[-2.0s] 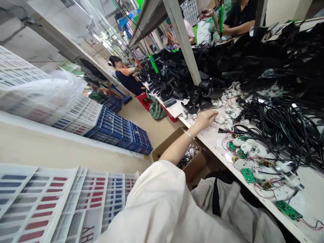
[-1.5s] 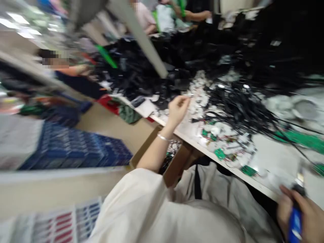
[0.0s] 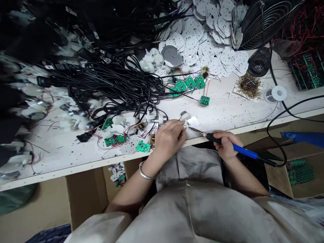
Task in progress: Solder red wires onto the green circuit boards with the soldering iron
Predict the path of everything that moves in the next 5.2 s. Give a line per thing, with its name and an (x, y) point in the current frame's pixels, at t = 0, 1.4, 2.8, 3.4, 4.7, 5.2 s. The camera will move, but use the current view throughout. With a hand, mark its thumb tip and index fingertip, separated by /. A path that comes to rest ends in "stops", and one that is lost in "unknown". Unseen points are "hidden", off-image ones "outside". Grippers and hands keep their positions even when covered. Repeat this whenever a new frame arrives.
blue soldering iron: (234, 146) (231, 148) (207, 141) (208, 141) (238, 142) (241, 143)
left hand: (183, 129)/(185, 130) (183, 130)/(185, 130) (183, 134)/(181, 136) (189, 129)/(190, 131) stops
right hand: (223, 137)/(214, 137) (220, 141)/(217, 132) (201, 135)/(201, 127) (200, 136)/(201, 127) (226, 133)/(217, 134) (231, 134)/(222, 133)

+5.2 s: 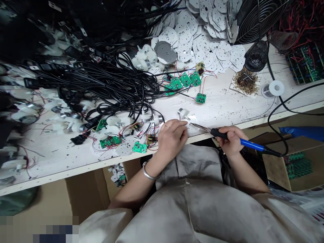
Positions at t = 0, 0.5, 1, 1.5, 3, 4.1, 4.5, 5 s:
blue soldering iron: (238, 140) (243, 135) (230, 82) (228, 102) (254, 128) (270, 124) (256, 138) (239, 139)
left hand: (185, 129)/(187, 130) (175, 135)/(178, 133) (171, 136)/(172, 135) (208, 114)/(203, 100) (195, 129)/(196, 129) (191, 127)/(194, 128) (190, 128)/(193, 129) (189, 129)/(192, 131)
right hand: (228, 131)/(219, 131) (234, 127)/(239, 119) (226, 79)/(221, 73) (223, 103)/(220, 90) (247, 115)/(243, 111) (265, 108)/(262, 103) (248, 125)/(237, 122) (225, 130)/(217, 130)

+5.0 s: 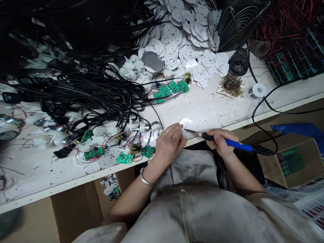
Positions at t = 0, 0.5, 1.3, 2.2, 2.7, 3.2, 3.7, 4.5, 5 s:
blue soldering iron: (228, 142) (226, 141) (227, 140) (203, 139) (203, 139) (229, 143) (225, 142) (228, 141) (210, 145)
left hand: (180, 134)/(183, 136) (181, 135)/(183, 137) (180, 135)/(184, 136) (182, 149)/(189, 147) (183, 133)/(185, 131) (182, 132)/(184, 133) (181, 132)/(184, 133) (182, 132)/(184, 134) (188, 136)/(185, 137)
right hand: (214, 134)/(207, 134) (211, 133)/(204, 134) (212, 131)/(205, 132) (195, 137)/(196, 124) (194, 137)/(195, 124) (217, 135)/(211, 132) (213, 133)/(207, 135) (218, 132)/(211, 128) (199, 138)/(203, 126)

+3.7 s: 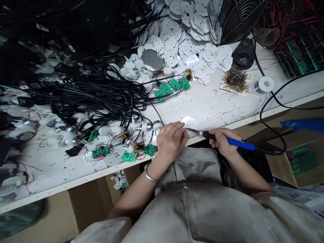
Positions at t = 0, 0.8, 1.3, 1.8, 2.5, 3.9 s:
blue soldering iron: (228, 140) (231, 139) (213, 143) (214, 141) (199, 136) (241, 155)
left hand: (183, 130)/(186, 132) (184, 130)/(186, 132) (190, 135)/(187, 135) (12, 166)/(26, 161) outside/(6, 112) (183, 134)/(186, 137)
right hand: (215, 131)/(209, 133) (220, 131)/(214, 126) (201, 136)/(205, 124) (202, 134)/(206, 124) (194, 131)/(188, 121) (229, 145)/(218, 139)

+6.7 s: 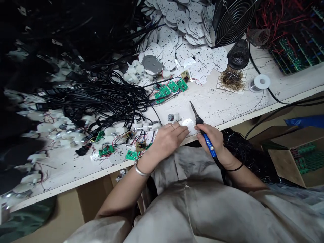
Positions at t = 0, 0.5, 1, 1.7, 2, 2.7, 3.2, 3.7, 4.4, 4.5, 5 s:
blue soldering iron: (205, 136) (205, 136) (205, 136) (205, 137) (205, 138) (234, 133) (230, 134) (230, 134) (233, 135) (235, 135) (231, 124)
left hand: (187, 134)/(191, 133) (184, 135)/(189, 134) (186, 136)/(190, 136) (185, 134)/(186, 132) (185, 133)/(185, 134) (182, 133)/(185, 136) (182, 133)/(185, 136) (182, 134)/(185, 136) (183, 134)/(185, 136) (183, 134)/(186, 135) (167, 140)/(169, 140)
right hand: (198, 135)/(196, 125) (198, 134)/(196, 125) (198, 134)/(195, 126) (197, 133)/(195, 125) (198, 134)/(196, 126) (224, 125)/(215, 129) (218, 127)/(210, 131) (219, 127)/(211, 131) (223, 128)/(215, 129) (225, 127)/(216, 128) (221, 118)/(221, 109)

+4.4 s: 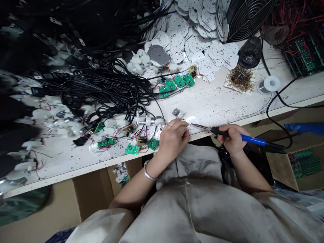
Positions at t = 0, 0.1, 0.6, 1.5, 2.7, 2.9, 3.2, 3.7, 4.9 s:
blue soldering iron: (239, 136) (240, 136) (239, 125) (220, 116) (207, 116) (209, 118) stops
cluster of green circuit boards: (177, 83) (177, 83) (177, 83) (177, 83) (177, 83) (175, 85) (176, 85) (176, 84) (174, 90)
left hand: (185, 131)/(188, 133) (186, 131)/(189, 132) (169, 136)/(172, 136) (180, 117)/(175, 110) (155, 93)/(155, 92) (158, 96)/(156, 96) (165, 97)/(162, 94) (154, 88)/(152, 85) (166, 89)/(163, 98)
right hand: (229, 128)/(219, 129) (231, 127)/(221, 127) (228, 118)/(229, 108) (216, 114)/(212, 104) (200, 116)/(198, 106) (203, 116)/(200, 107) (203, 119)/(200, 110) stops

